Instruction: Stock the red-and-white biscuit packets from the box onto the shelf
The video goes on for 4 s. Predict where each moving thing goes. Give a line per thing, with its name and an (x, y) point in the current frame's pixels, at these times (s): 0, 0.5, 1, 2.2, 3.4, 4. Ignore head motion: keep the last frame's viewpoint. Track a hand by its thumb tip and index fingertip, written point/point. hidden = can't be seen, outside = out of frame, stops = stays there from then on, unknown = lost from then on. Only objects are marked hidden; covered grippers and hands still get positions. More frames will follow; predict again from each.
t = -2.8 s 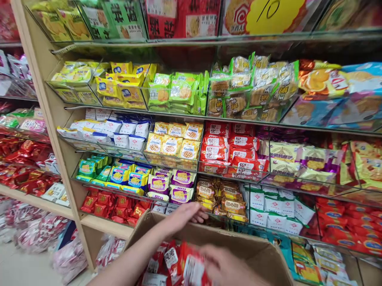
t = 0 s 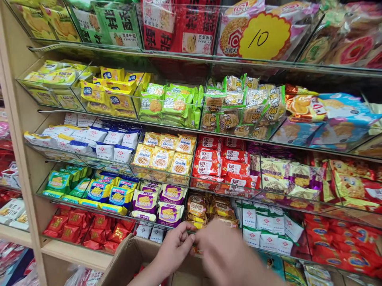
red-and-white biscuit packet: hidden hidden hidden (199, 239) (229, 154) (215, 145)
left hand: (195, 234)/(196, 231) (195, 237)/(196, 234) (180, 220)/(192, 235) (192, 248)/(193, 220) (195, 255)/(198, 235) (195, 257)/(198, 242)

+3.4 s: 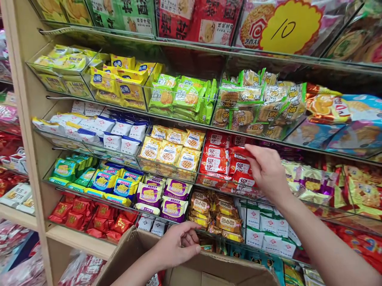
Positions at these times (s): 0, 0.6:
red-and-white biscuit packet: (241, 152) (223, 143)
right hand: (252, 160)/(246, 147) (228, 150)/(223, 147)

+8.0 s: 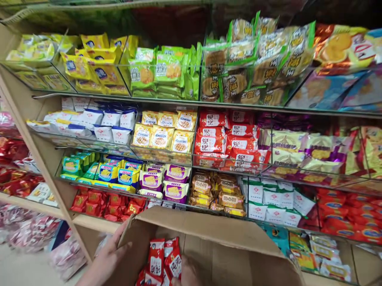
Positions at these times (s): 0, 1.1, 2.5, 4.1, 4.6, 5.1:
red-and-white biscuit packet: hidden (215, 233) (239, 129) (241, 131) stops
open cardboard box: (206, 250) (190, 265) stops
left hand: (135, 237)/(133, 217) (185, 230)/(187, 202) (235, 138)/(232, 122) (154, 282)/(171, 250) (149, 271)/(158, 252) (185, 252)/(181, 251)

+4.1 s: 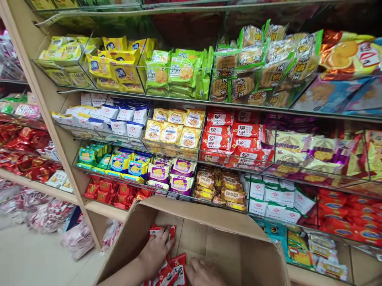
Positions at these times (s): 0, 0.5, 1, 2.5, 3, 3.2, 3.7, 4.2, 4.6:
red-and-white biscuit packet: hidden hidden (191, 252) (204, 252) (210, 239) (217, 226) (232, 193) (246, 120) (247, 117)
open cardboard box: (197, 245) (197, 245) (197, 245) (197, 245) (197, 245) (197, 245) (197, 245) (190, 224) (184, 222)
left hand: (159, 259)/(175, 235) (155, 251)/(163, 236) (190, 232)/(186, 231) (206, 247)/(203, 241) (204, 233)/(204, 233) unknown

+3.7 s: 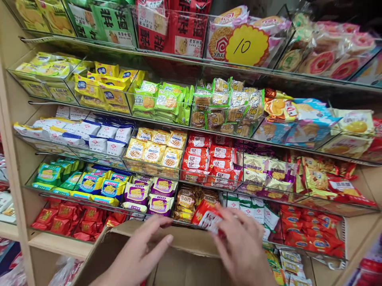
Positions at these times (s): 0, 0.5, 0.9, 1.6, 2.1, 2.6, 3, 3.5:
red-and-white biscuit packet: (208, 217) (222, 147) (222, 145) (221, 142) (218, 146) hidden hidden hidden
open cardboard box: (176, 258) (167, 255) (162, 254) (175, 245) stops
left hand: (170, 238)/(173, 224) (156, 231)/(156, 237) (154, 234)/(156, 239) (226, 163)/(217, 151) (223, 165)/(218, 153) (222, 166)/(217, 153) unknown
right hand: (220, 230)/(217, 225) (229, 151)/(228, 149) (229, 151)/(229, 152) (227, 149)/(227, 150) (219, 146)/(224, 148) (218, 146)/(221, 144) stops

